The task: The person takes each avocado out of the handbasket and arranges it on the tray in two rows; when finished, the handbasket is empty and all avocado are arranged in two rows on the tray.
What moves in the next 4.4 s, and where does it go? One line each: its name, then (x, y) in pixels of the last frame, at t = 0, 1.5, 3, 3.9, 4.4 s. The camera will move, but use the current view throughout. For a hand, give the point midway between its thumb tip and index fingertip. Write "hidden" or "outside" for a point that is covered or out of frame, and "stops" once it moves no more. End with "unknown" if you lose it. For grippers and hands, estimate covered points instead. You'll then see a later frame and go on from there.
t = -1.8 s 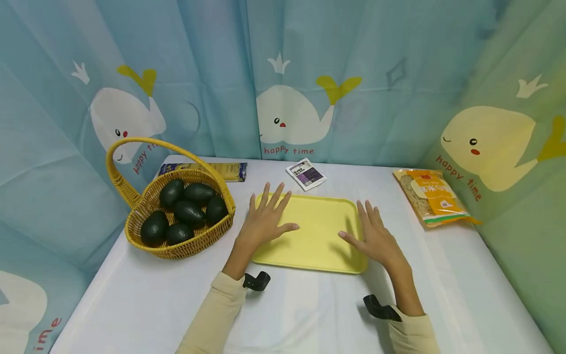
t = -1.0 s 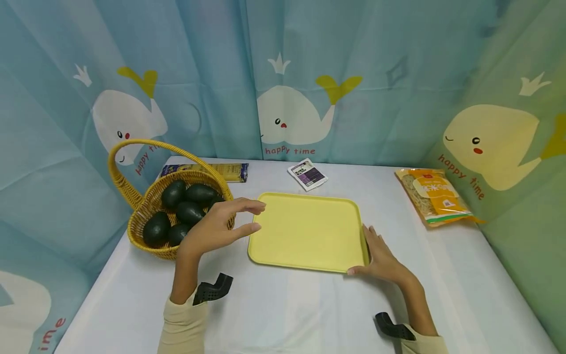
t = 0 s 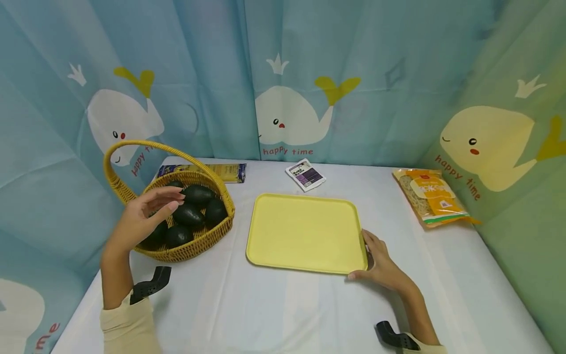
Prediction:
dark green avocado: (198, 195) (198, 195) (201, 191) (192, 185) (183, 183)
left hand: (189, 199) (192, 181) (215, 194) (203, 184) (191, 176)

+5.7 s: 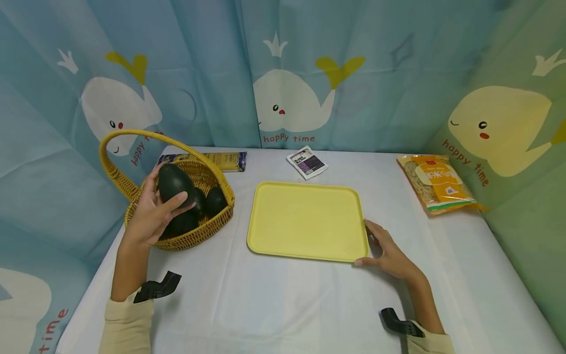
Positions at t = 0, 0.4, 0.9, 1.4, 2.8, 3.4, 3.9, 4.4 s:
dark green avocado: (176, 188) (186, 195) (203, 205) (231, 213) (277, 212) (300, 206) (322, 199) (337, 196)
left hand: (186, 178) (197, 191) (216, 203) (244, 210) (293, 210) (316, 203) (336, 195) (351, 193)

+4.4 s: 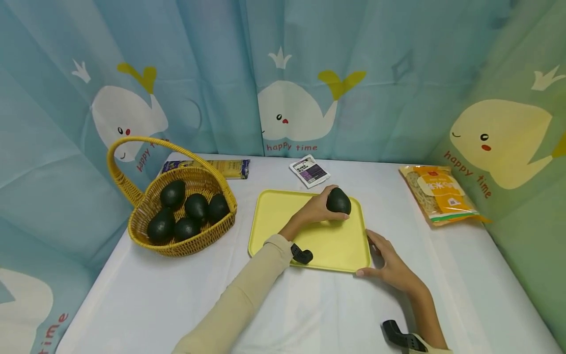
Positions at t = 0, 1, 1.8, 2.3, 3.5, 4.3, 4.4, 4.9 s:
dark green avocado: (339, 204) (352, 204) (353, 207) (353, 202) stops
left hand: (353, 201) (364, 206) (372, 207) (367, 201) (354, 204) (340, 204) (339, 204) (334, 206)

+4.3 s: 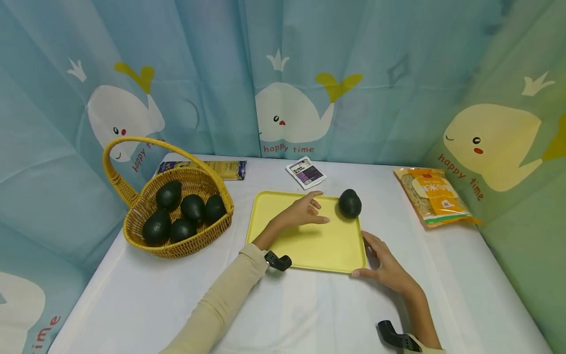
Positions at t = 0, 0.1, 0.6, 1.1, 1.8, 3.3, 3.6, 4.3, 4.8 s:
left hand: (336, 206) (335, 205) (330, 207) (316, 220) (262, 241) (185, 182) (188, 185) (192, 189) (192, 189)

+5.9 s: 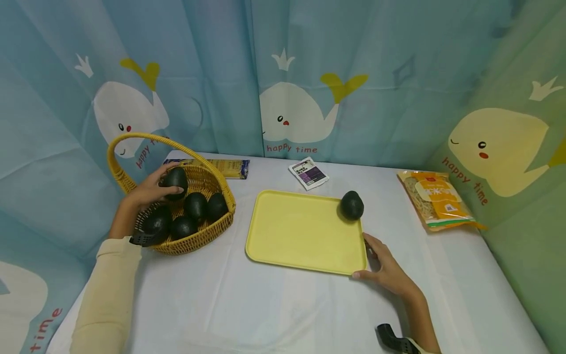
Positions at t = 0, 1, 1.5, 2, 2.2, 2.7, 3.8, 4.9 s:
dark green avocado: (174, 184) (181, 196) (205, 226) (247, 232) (260, 232) (283, 218) (305, 202) (324, 206)
left hand: (191, 174) (196, 192) (222, 227) (265, 231) (278, 231) (299, 217) (320, 201) (340, 206)

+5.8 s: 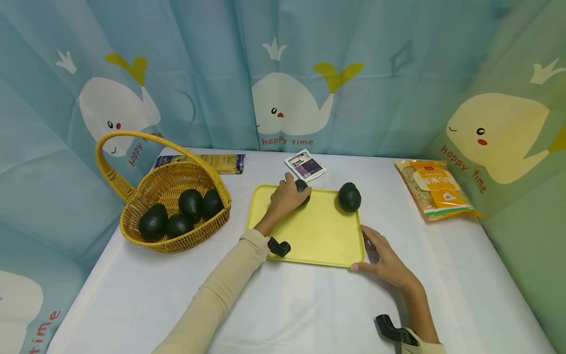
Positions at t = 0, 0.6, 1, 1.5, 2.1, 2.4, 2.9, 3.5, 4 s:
left hand: (312, 182) (316, 185) (317, 184) (319, 182) (310, 177) (304, 177) (290, 202) (234, 206) (193, 169)

